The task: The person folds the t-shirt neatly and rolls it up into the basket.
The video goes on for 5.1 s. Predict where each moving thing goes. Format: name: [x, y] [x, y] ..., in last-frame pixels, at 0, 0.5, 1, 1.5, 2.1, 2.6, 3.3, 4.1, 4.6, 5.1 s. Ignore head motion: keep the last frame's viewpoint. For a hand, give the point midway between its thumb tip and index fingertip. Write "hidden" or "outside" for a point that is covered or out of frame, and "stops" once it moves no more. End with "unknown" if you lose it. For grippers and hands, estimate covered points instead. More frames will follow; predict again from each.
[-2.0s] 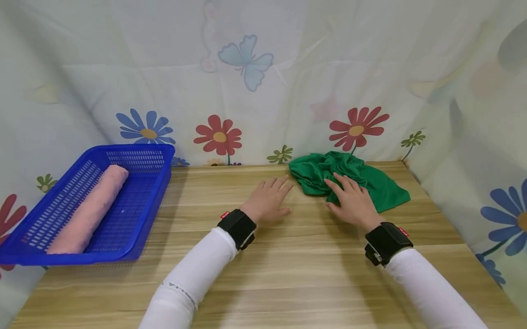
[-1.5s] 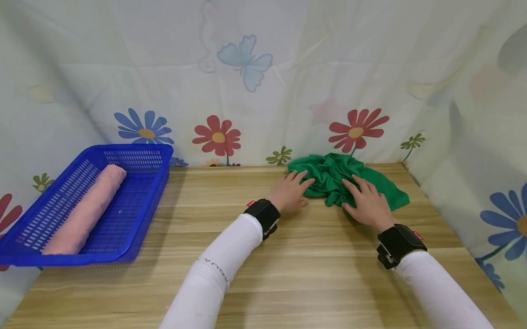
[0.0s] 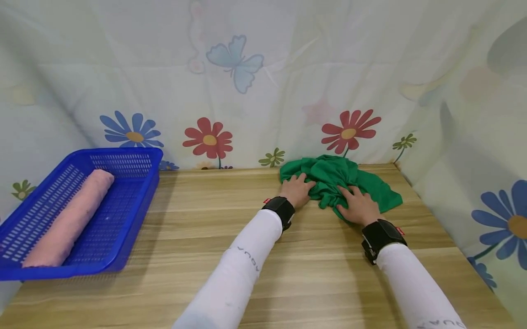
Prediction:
green t-shirt: [338, 182] [333, 184] [324, 189] [306, 195] [287, 203] [272, 209] [260, 213] [257, 219] stops
left hand: [316, 189] [311, 193] [301, 200] [285, 208] [266, 218] [251, 224] [238, 229] [227, 231] [228, 239] [226, 231]
right hand: [340, 195] [335, 199] [327, 205] [311, 213] [292, 223] [278, 228] [264, 232] [294, 200] [296, 196] [301, 201]

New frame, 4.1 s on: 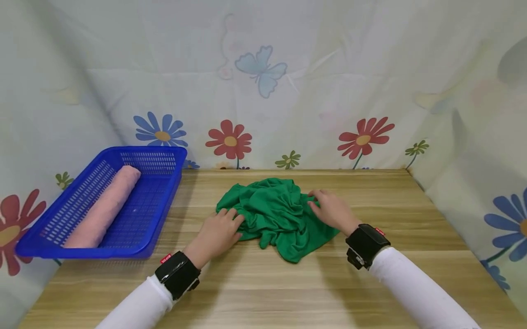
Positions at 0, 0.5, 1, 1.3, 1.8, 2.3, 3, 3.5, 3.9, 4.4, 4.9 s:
green t-shirt: [277, 215] [276, 215] [277, 215] [280, 214] [290, 212] [298, 213] [306, 213] stops
left hand: [247, 226] [248, 233] [246, 227] [240, 221] [227, 209] [213, 199] [210, 173] [213, 161] [218, 170] [235, 195] [243, 229]
right hand: [311, 199] [312, 196] [316, 201] [329, 200] [363, 198] [387, 200] [409, 206] [408, 204] [407, 205] [405, 215] [389, 234]

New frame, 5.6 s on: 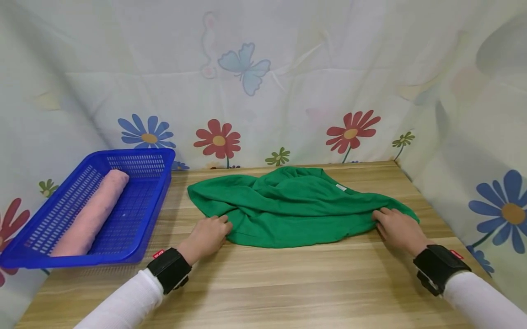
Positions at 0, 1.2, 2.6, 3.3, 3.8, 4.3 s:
green t-shirt: [296, 208] [291, 201] [293, 202] [292, 201] [292, 201] [295, 194]
left hand: [232, 230] [211, 211] [212, 214] [214, 219] [214, 212] [209, 165]
right hand: [375, 221] [364, 196] [368, 222] [367, 218] [371, 206] [386, 157]

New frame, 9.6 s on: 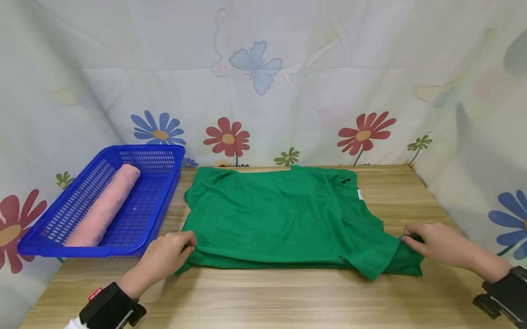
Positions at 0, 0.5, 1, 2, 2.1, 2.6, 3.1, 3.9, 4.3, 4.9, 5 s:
left hand: [200, 245] [213, 251] [218, 249] unknown
right hand: [404, 237] [381, 256] [368, 252] [364, 237] [364, 237] [356, 204] [340, 185] [335, 178] [340, 176] [341, 193] [338, 193]

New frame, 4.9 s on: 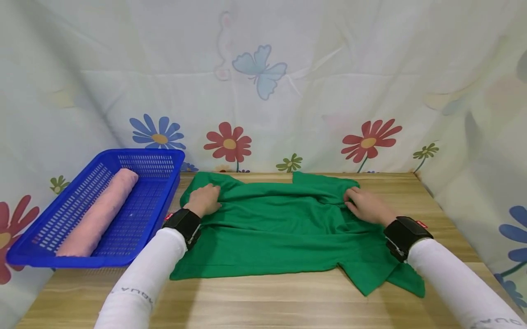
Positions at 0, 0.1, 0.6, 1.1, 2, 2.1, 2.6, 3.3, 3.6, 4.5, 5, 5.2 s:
left hand: [226, 197] [228, 199] [232, 197] [233, 191] [236, 189] [236, 191] [239, 214] [234, 214] [233, 214] [231, 243] [217, 259] [213, 263]
right hand: [346, 201] [342, 201] [340, 201] [341, 191] [341, 186] [341, 189] [340, 210] [346, 210] [347, 211] [357, 234] [374, 260] [377, 267]

